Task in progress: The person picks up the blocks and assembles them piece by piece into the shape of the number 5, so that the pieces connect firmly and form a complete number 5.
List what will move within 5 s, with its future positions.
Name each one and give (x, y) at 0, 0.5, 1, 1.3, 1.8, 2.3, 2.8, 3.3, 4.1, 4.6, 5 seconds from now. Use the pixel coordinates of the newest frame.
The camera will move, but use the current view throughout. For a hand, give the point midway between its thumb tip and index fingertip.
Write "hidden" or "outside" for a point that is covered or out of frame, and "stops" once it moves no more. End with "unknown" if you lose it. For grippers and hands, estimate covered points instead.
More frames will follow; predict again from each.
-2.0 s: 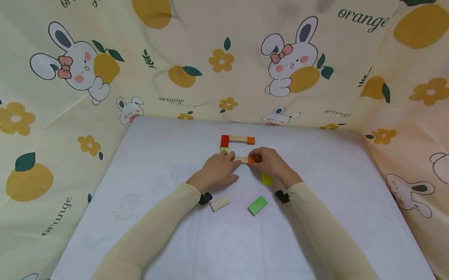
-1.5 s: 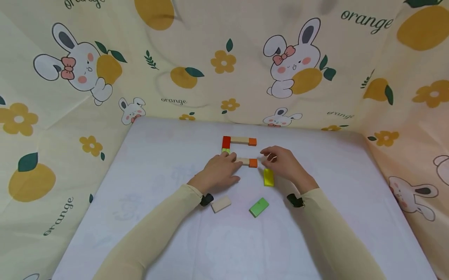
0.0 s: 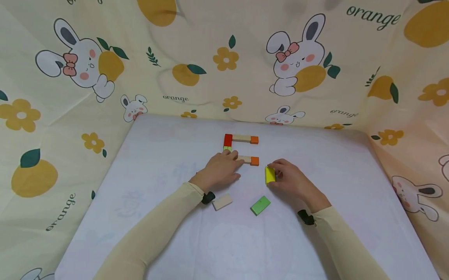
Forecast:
yellow rectangular block: (270, 176) (269, 175) (264, 173) (261, 172) (256, 173) stops
right hand: (272, 176) (271, 175) (266, 173) (263, 173) (258, 174) (257, 174) (257, 174) (258, 172) (258, 167) stops

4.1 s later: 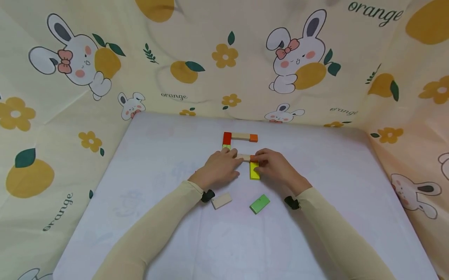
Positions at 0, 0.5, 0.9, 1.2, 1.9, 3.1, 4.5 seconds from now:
green rectangular block: (260, 204) (260, 204) (260, 204) (260, 204) (260, 204) (253, 192) (249, 186)
left hand: (245, 168) (246, 165) (246, 162) (249, 164) (265, 201) (260, 194) (255, 188)

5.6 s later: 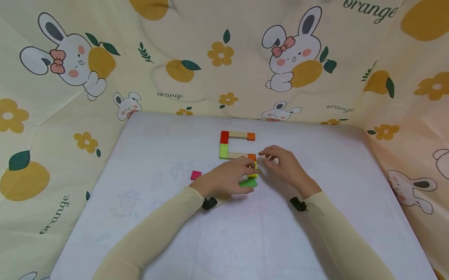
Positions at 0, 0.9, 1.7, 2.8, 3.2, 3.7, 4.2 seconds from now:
plain wooden rectangular block: (221, 201) (221, 199) (221, 199) (230, 190) stops
left hand: (259, 182) (229, 200) (228, 199) (236, 190) stops
right hand: (265, 159) (260, 187) stops

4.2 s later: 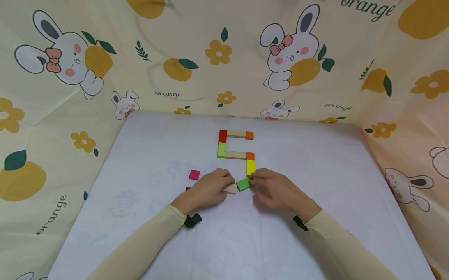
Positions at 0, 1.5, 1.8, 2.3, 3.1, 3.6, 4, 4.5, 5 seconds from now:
pink square block: (194, 175) (194, 175) (194, 175) (194, 175) (195, 174) (205, 172) (214, 174) (217, 178) (217, 178)
left hand: (235, 188) (234, 183) (221, 169) (200, 170) (204, 176) (213, 174) (222, 177) (224, 181) (225, 181)
right hand: (258, 188) (256, 186) (251, 190) (244, 196) stops

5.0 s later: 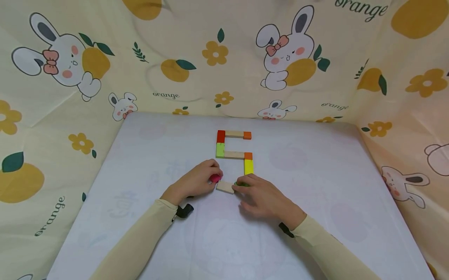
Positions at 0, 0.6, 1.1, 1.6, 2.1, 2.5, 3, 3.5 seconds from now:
dark brown square block: (189, 197) (189, 197) (189, 197) (189, 197) (188, 192) (189, 188) (199, 173) (206, 167)
left hand: (223, 181) (220, 176) (195, 174) (193, 192) (194, 194) (195, 190) (205, 174) (212, 168)

